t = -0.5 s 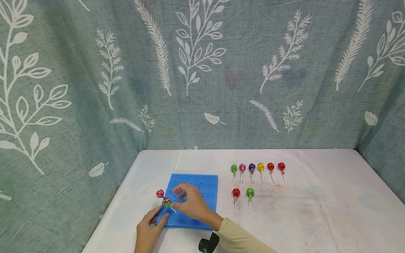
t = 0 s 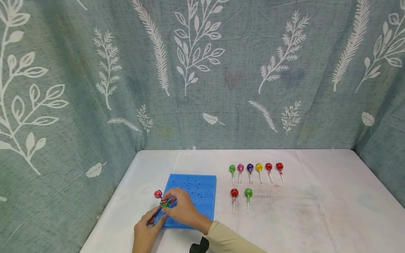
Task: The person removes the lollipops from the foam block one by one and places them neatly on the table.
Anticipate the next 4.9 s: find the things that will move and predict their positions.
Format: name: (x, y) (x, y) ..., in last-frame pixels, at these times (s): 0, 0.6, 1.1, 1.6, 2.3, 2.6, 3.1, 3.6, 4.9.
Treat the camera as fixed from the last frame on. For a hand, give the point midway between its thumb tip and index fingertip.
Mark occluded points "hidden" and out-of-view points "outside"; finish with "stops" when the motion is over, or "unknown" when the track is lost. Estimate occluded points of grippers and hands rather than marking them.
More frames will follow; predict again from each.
green lollipop with red top: (165, 204) (169, 203) (172, 202) (174, 197) (188, 191) (195, 189) (206, 186) (216, 185) (240, 186)
right hand: (155, 204) (158, 204) (161, 203) (163, 198) (177, 191) (184, 189) (195, 186) (204, 185) (228, 184)

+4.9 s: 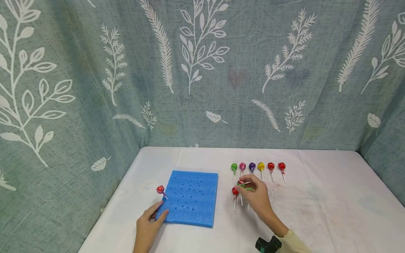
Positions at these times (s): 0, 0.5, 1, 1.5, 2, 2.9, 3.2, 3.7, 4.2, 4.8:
green lollipop with red top: (242, 184) (250, 186) (255, 187) (261, 189) (265, 191) stops
right hand: (230, 181) (237, 183) (244, 183) (249, 185) (253, 188) (254, 190) (254, 189) (255, 184) (242, 181) (224, 180)

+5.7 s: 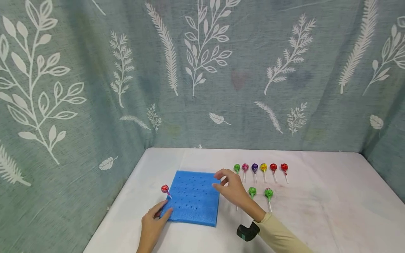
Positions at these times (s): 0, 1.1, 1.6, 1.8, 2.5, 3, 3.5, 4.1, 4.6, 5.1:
red and pink lollipop: (165, 189) (165, 189) (165, 189) (165, 189) (169, 189) (182, 177) (198, 175) (216, 178) (231, 178) (248, 180)
right hand: (206, 181) (185, 184) (167, 185) (161, 185) (158, 189) (171, 176) (187, 175) (204, 177) (220, 176) (236, 177)

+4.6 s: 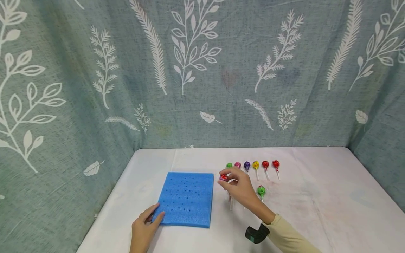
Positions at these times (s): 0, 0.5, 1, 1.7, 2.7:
red and pink lollipop: (223, 179) (240, 179) (247, 181) (258, 182) (271, 189)
right hand: (211, 177) (228, 177) (234, 179) (246, 180) (258, 187)

